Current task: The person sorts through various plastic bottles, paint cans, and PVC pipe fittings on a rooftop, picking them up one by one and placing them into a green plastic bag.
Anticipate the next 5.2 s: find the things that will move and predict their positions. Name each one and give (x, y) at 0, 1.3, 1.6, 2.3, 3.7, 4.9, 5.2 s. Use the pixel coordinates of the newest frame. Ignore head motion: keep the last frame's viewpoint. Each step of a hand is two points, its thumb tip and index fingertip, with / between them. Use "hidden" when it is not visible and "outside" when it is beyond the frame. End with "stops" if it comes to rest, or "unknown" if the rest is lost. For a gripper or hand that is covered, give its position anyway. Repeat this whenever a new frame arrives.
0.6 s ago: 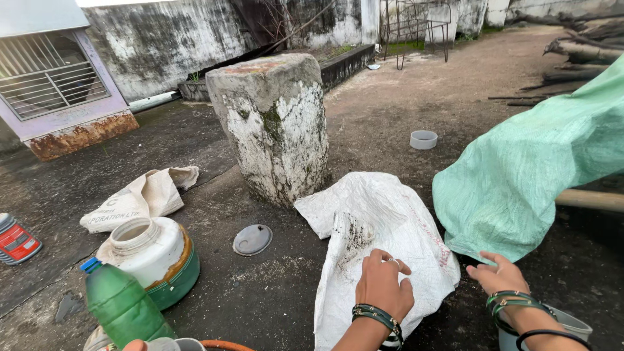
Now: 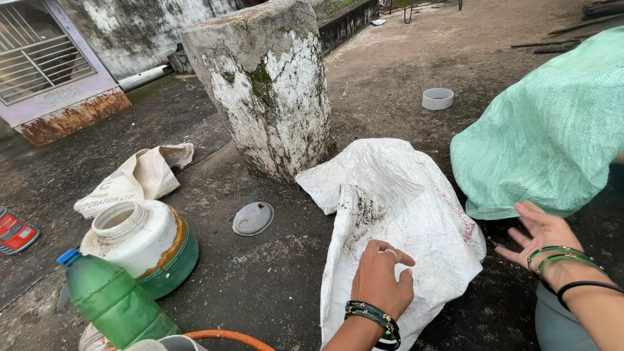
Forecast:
green woven plastic sack: (541, 137) hidden outside outside outside outside outside
clear bottle with orange cap: outside outside outside outside outside outside (256, 339)
left hand: (406, 275)/(409, 271) (2, 274)/(52, 235) outside (62, 327)/outside outside (28, 320)/outside outside/(250, 330)
right hand: (515, 205)/(526, 202) outside (202, 344)/(156, 296) (193, 219)/(104, 118) outside/(50, 317) (111, 294)/(85, 201) (127, 300)/(47, 175)

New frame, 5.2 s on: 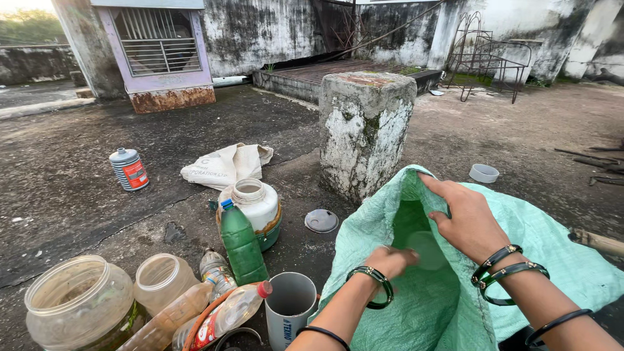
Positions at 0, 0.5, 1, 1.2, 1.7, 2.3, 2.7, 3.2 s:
green woven plastic sack: (468, 263) (445, 275) (405, 273) (396, 276) (390, 279) (393, 281) (391, 284) (392, 287)
clear bottle with orange cap: (425, 257) (426, 306) hidden hidden hidden hidden hidden hidden
clear bottle with red cap and red label: (230, 314) (230, 314) (230, 314) (141, 339) (146, 343) (152, 341) (147, 345) (123, 337)
left hand: (418, 255)/(408, 259) (396, 272)/(389, 273) (285, 268)/(277, 258) (261, 278)/(264, 264) (260, 277)/(265, 270) (266, 286)/(265, 272) (262, 277)/(265, 269) (242, 222)/(237, 221)
right hand: (432, 215)/(422, 175) (406, 248)/(384, 217) (368, 263)/(345, 239) (361, 264)/(340, 240) (359, 271)/(336, 248) (360, 267)/(338, 243) (363, 268)/(341, 244) (365, 264)/(341, 241)

